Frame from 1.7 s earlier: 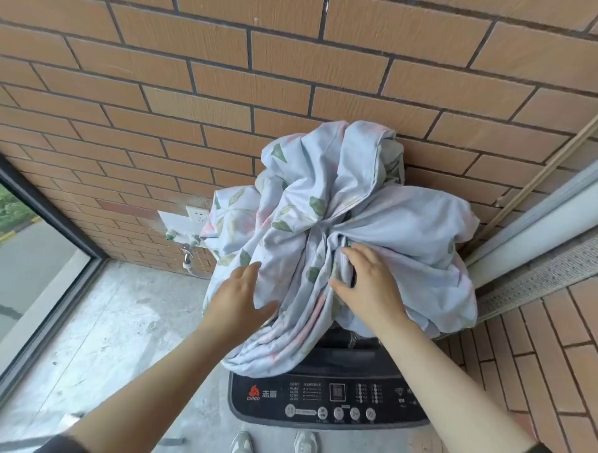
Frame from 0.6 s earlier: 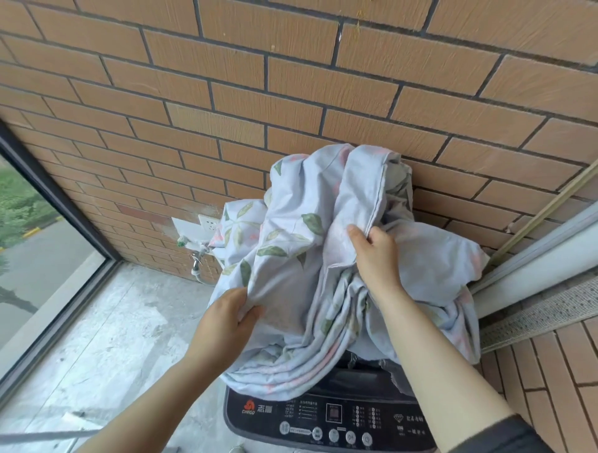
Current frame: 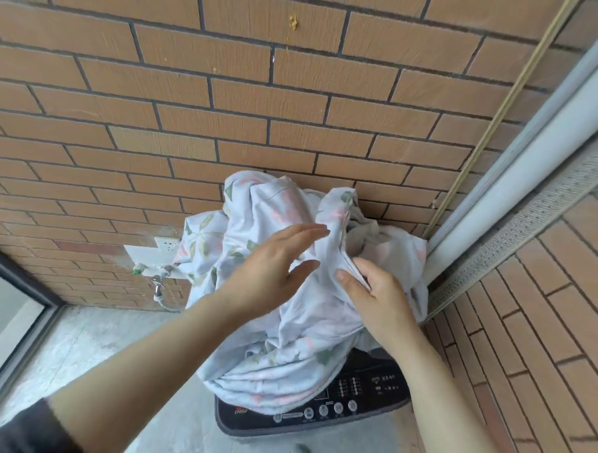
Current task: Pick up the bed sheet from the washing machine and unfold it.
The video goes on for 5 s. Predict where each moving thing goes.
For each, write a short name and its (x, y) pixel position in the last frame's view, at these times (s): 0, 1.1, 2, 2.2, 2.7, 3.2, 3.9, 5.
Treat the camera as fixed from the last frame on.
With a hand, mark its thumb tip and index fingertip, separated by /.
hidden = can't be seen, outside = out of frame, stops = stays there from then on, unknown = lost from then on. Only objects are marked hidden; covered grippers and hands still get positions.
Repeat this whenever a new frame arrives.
pale blue floral bed sheet: (294, 299) (407, 444) outside outside outside outside outside (371, 412)
left hand: (316, 260)/(327, 229) (435, 389)/(413, 358) (404, 417)/(386, 376) (368, 394)/(340, 422) outside unknown
right hand: (338, 271)/(352, 292) (515, 393)/(529, 425) (475, 286)/(434, 289) (496, 314)/(463, 305) (383, 257)/(376, 280) unknown

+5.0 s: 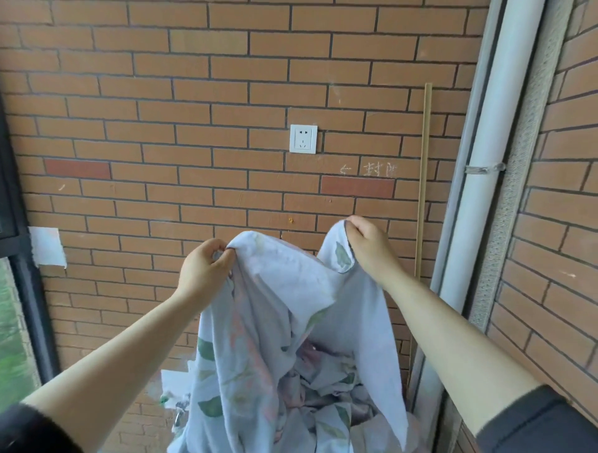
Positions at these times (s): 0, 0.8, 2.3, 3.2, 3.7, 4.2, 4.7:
pale blue floral bed sheet: (294, 350) (301, 370) hidden hidden hidden hidden hidden
left hand: (227, 251)/(234, 256) (298, 261)/(296, 259) unknown
right hand: (349, 224)/(350, 239) (314, 275)/(331, 287) unknown

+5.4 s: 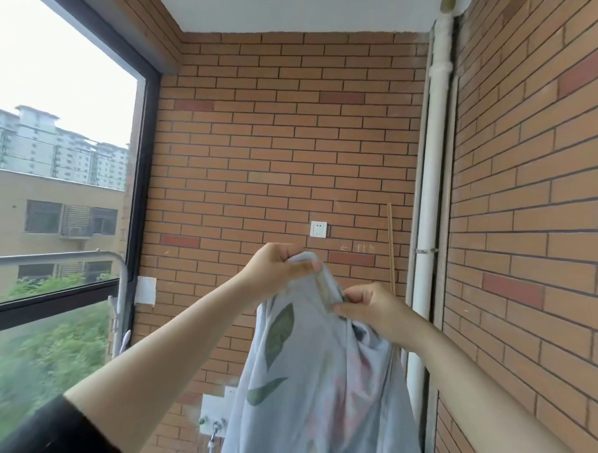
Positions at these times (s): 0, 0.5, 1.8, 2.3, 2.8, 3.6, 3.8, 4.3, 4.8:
pale blue floral bed sheet: (322, 374) (342, 365) (309, 375) (295, 377) (334, 363) (269, 382) (272, 384) (296, 381) (278, 371)
left hand: (324, 264)/(314, 271) (301, 323)/(303, 322) (286, 223)/(275, 241) (307, 267)/(284, 281) (286, 334)/(286, 348) (293, 255)/(274, 267) (298, 258)/(280, 268) (268, 314)/(259, 329) (208, 265)/(202, 272)
right hand: (330, 307)/(338, 318) (364, 235)/(373, 253) (372, 255)/(379, 232) (313, 261)/(310, 272) (387, 222)/(388, 241) (288, 286)/(291, 253) (293, 278)/(295, 295) (342, 238)/(355, 260) (361, 254)/(377, 272)

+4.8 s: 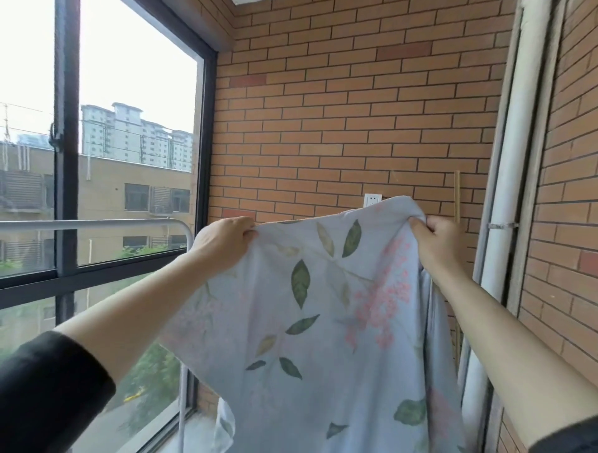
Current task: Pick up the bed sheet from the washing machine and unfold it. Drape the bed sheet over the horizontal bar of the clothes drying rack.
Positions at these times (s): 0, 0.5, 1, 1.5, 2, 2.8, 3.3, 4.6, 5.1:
pale blue floral bed sheet: (318, 332) (292, 337) (233, 302) hidden hidden hidden hidden hidden hidden
left hand: (252, 227)/(247, 234) (248, 250)/(209, 249) (61, 174)/(44, 202) unknown
right hand: (412, 219)/(429, 238) (399, 226)/(412, 246) (305, 161)/(326, 185) outside unknown

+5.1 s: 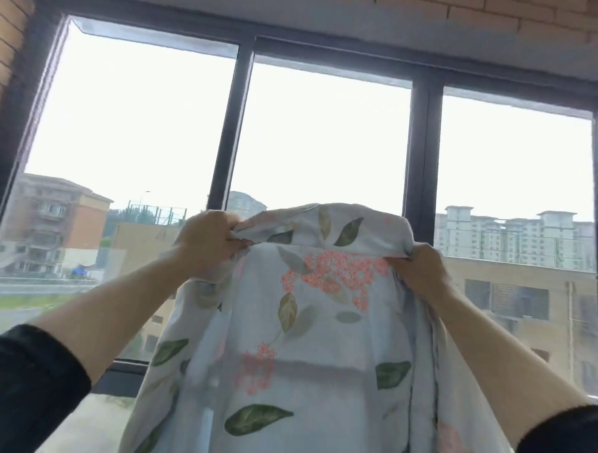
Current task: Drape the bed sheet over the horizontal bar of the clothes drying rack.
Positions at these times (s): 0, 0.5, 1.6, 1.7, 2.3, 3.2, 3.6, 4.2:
pale blue floral bed sheet: (313, 341) (299, 389) outside outside outside outside outside outside
left hand: (247, 242)/(232, 248) (242, 317)/(228, 314) (273, 347)/(253, 363) (273, 340)/(252, 358) (249, 418)/(238, 397) outside outside (225, 338)/(207, 360)
right hand: (389, 254)/(399, 270) (353, 312)/(363, 320) (362, 370)/(360, 363) (354, 395)/(357, 379) (349, 358)/(388, 360) (345, 354)/(378, 363) (351, 335)/(375, 350) (365, 344)/(375, 346)

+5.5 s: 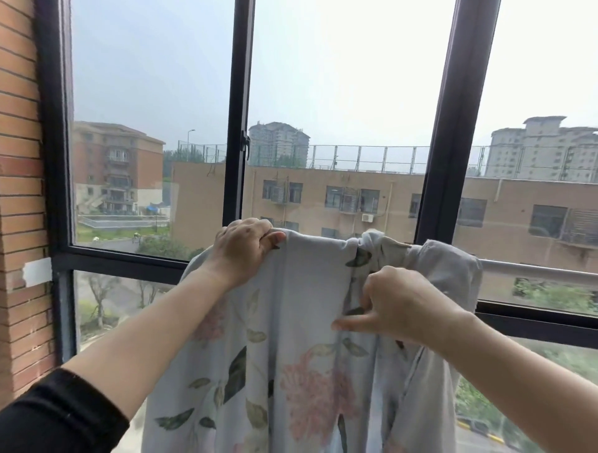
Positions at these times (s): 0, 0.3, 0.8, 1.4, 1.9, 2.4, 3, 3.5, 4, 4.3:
pale blue floral bed sheet: (313, 346) (303, 350) (299, 349) (315, 337) (318, 341) (315, 333) (349, 346) (370, 346) (372, 350) (369, 344)
left hand: (285, 231)/(261, 247) (276, 232)/(261, 247) (277, 234)/(263, 247) (270, 226)/(259, 248) (277, 220)/(261, 234) (387, 255)/(360, 259) (390, 256)/(357, 261) (396, 258)/(355, 261) (389, 258)/(359, 260) (489, 281)/(467, 251)
right hand: (333, 325)/(385, 314) (314, 327)/(359, 339) (321, 330)/(343, 324) (399, 219)/(417, 245) (381, 244)/(396, 257) (381, 235)/(403, 250) (453, 267)/(458, 265) (514, 199)/(518, 216) (483, 266)/(483, 272) (470, 262)/(477, 268)

